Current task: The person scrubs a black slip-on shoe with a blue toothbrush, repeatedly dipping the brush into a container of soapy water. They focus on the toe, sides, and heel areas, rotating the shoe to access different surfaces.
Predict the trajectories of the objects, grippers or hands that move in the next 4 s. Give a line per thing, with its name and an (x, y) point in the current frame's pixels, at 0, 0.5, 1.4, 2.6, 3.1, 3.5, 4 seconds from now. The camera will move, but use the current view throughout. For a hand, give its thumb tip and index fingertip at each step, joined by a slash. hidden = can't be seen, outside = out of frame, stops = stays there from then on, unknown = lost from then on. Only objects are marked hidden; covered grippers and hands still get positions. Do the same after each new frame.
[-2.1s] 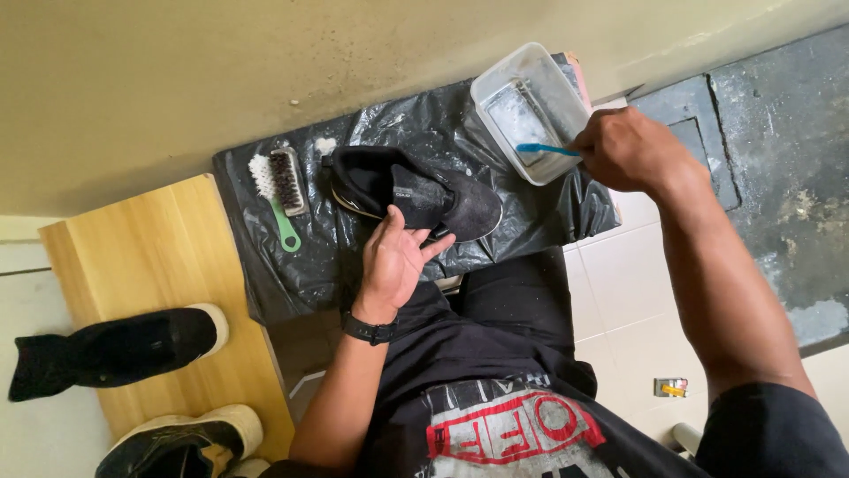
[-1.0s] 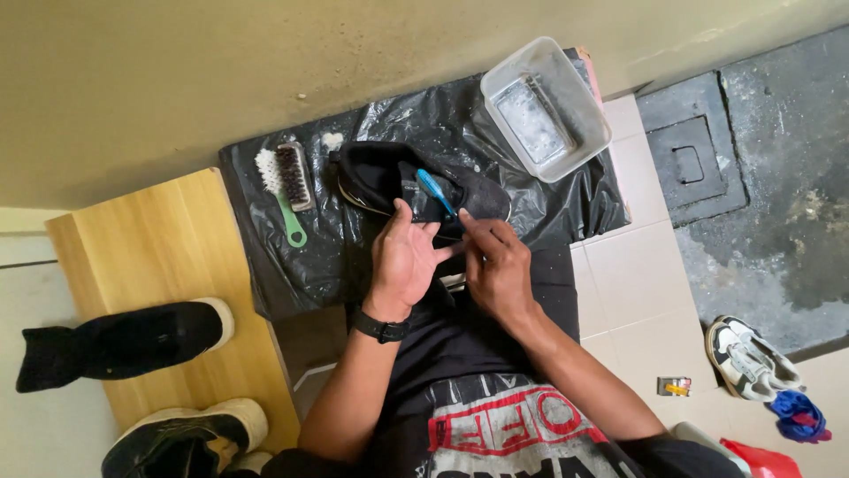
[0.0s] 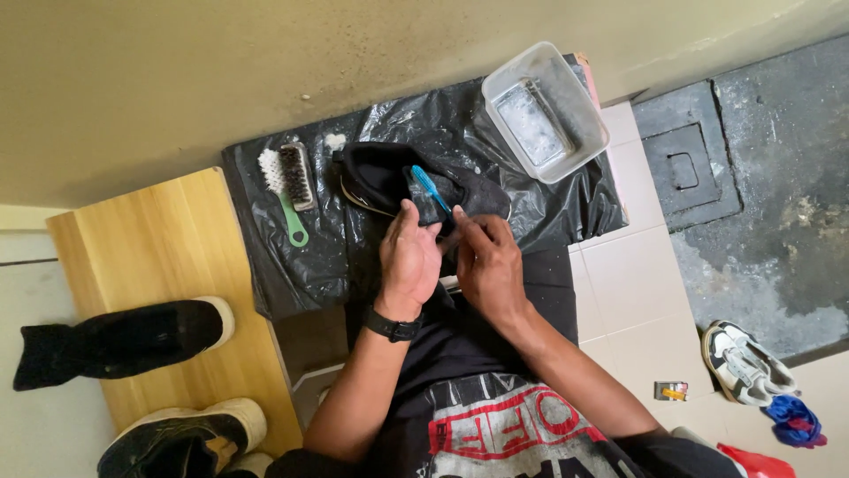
black slip-on shoe: (423, 189) (424, 189) (424, 188) (424, 172) (416, 169) (407, 171) (406, 171)
blue toothbrush: (439, 199) (442, 232) (464, 231) (488, 188) (469, 177) (551, 121) (546, 124)
left hand: (405, 200)/(430, 193) (405, 203)/(418, 207) (397, 204)/(407, 194) (426, 162)/(420, 162) (417, 154)/(411, 152) (390, 154)/(390, 153) (434, 176)/(419, 157)
right hand: (466, 230)/(453, 212) (471, 263)/(457, 246) (482, 258)/(473, 246) (494, 222)/(489, 209) (486, 208)/(481, 193) (568, 142)/(563, 131) (567, 142)/(560, 147)

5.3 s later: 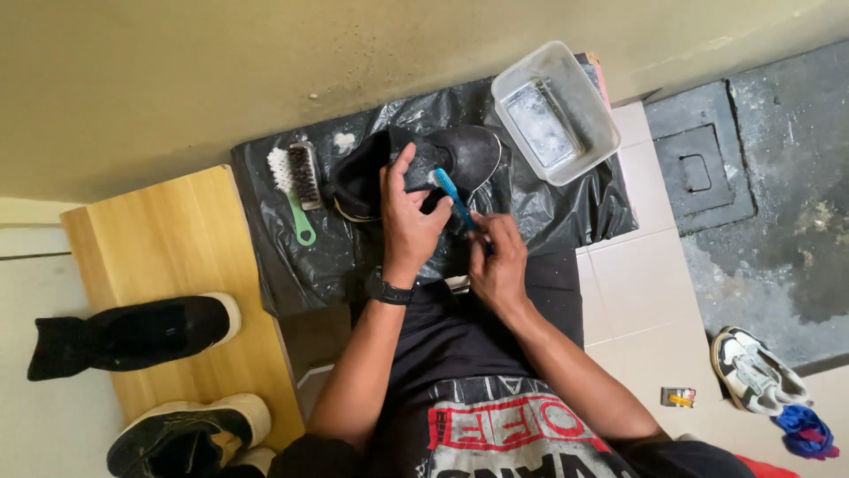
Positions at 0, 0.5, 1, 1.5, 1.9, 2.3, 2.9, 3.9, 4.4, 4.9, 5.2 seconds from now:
blue toothbrush: (459, 204) (451, 204) (456, 202) (460, 187) (439, 206) (458, 193) (440, 212) (462, 190) (441, 191) (424, 207) (451, 193)
left hand: (447, 200)/(411, 144) (441, 219)/(408, 154) (444, 221)/(407, 153) (438, 223)/(403, 155) (429, 212)/(395, 151) (435, 217)/(398, 148) (435, 215)/(390, 147) (415, 178)/(398, 161) (393, 165)/(409, 157) (379, 166)/(405, 156) (381, 161)/(412, 149)
right hand: (472, 232)/(472, 219) (462, 239)/(462, 228) (465, 234)/(464, 223) (470, 223)/(466, 209) (452, 241)/(448, 228) (471, 228)/(470, 225) (449, 249)/(450, 234) (474, 224)/(471, 211) (449, 227)/(449, 217) (446, 239)/(440, 230) (466, 224)/(463, 214)

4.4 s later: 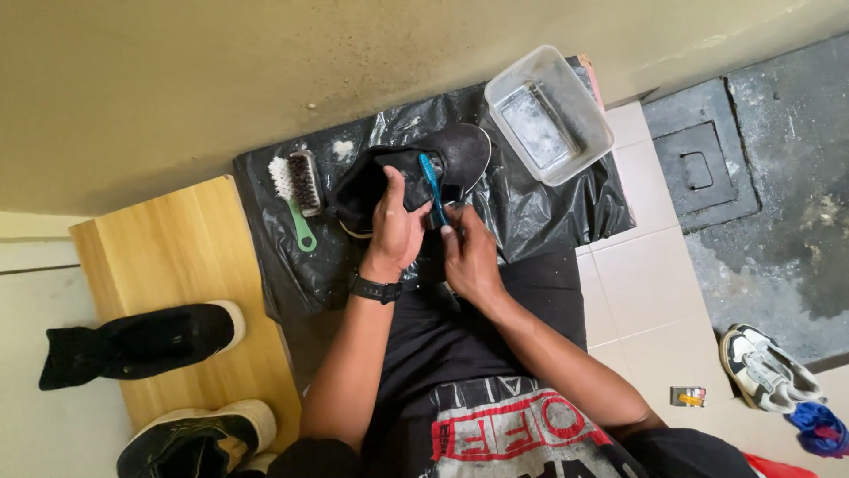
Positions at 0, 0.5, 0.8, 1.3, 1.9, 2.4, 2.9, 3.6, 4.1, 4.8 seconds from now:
blue toothbrush: (436, 194) (421, 210) (447, 196) (420, 219) (435, 211) (464, 174) (466, 183) (451, 163) (470, 184) (467, 186)
left hand: (389, 170)/(406, 161) (375, 170)/(401, 160) (377, 166)/(407, 153) (372, 175)/(396, 164) (372, 171)/(397, 161) (379, 162)/(400, 153) (377, 162)/(405, 154) (388, 166)/(412, 159) (386, 166)/(410, 156) (404, 174)/(427, 164)
right hand: (445, 228)/(445, 219) (442, 240)/(437, 232) (462, 225)/(460, 215) (439, 251)/(436, 243) (451, 241)/(445, 227) (478, 204)/(478, 186) (489, 212)/(482, 201) (473, 185)/(466, 176) (493, 209)/(485, 200) (480, 215)/(481, 206)

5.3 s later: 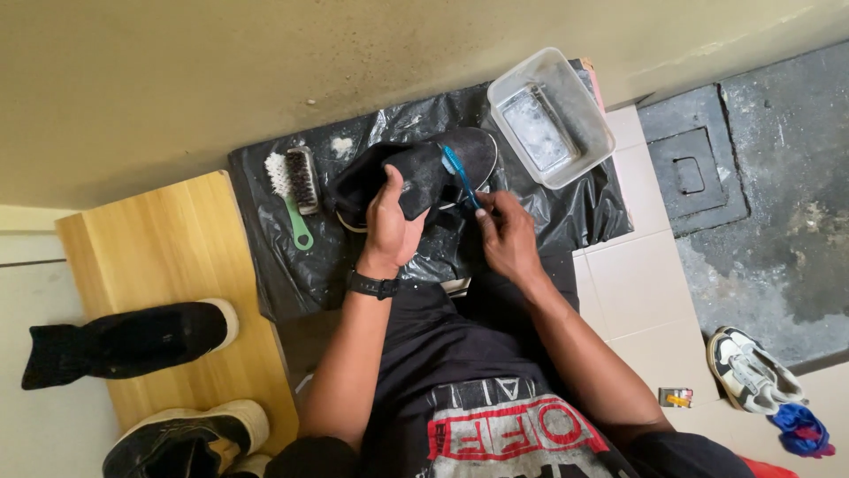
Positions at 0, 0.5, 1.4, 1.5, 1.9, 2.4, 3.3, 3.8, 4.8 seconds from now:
blue toothbrush: (464, 182) (456, 169) (465, 186) (457, 178) (426, 194) (451, 186) (417, 196) (465, 174) (428, 187)
left hand: (390, 170)/(414, 158) (381, 161)/(410, 151) (381, 161)/(408, 151) (382, 163)/(408, 152) (382, 164)/(412, 153) (378, 165)/(407, 154) (378, 176)/(414, 139) (395, 169)/(416, 147) (431, 209)/(420, 146)
right hand: (479, 212)/(479, 202) (468, 201)/(469, 192) (474, 215)/(476, 206) (466, 211)/(465, 200) (449, 219)/(440, 210) (473, 222)/(463, 206) (439, 221)/(433, 211) (480, 205)/(477, 196) (452, 209)/(448, 212)

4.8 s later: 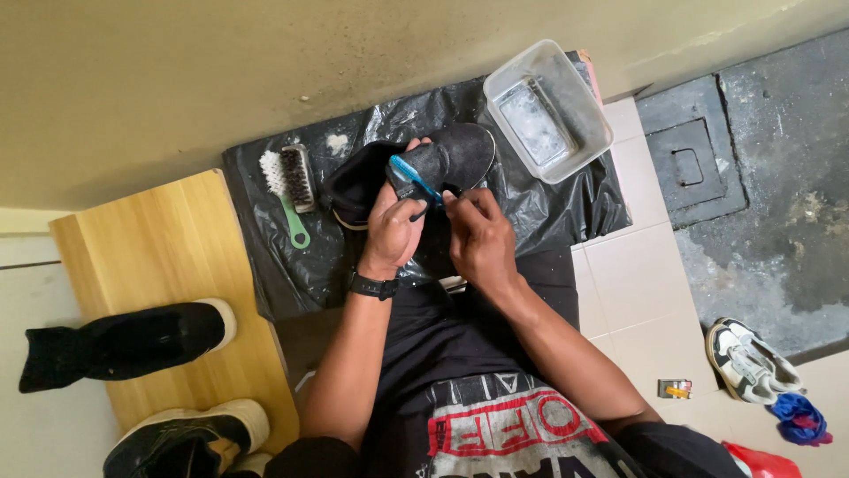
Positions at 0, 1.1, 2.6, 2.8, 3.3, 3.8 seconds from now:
blue toothbrush: (424, 185) (469, 170) (427, 192) (428, 181) (416, 194) (421, 193)
right hand: (449, 206)/(445, 210) (489, 206)/(486, 193) (451, 219)/(444, 208) (453, 207)/(447, 200) (440, 219)/(433, 215) (449, 212)/(451, 214)

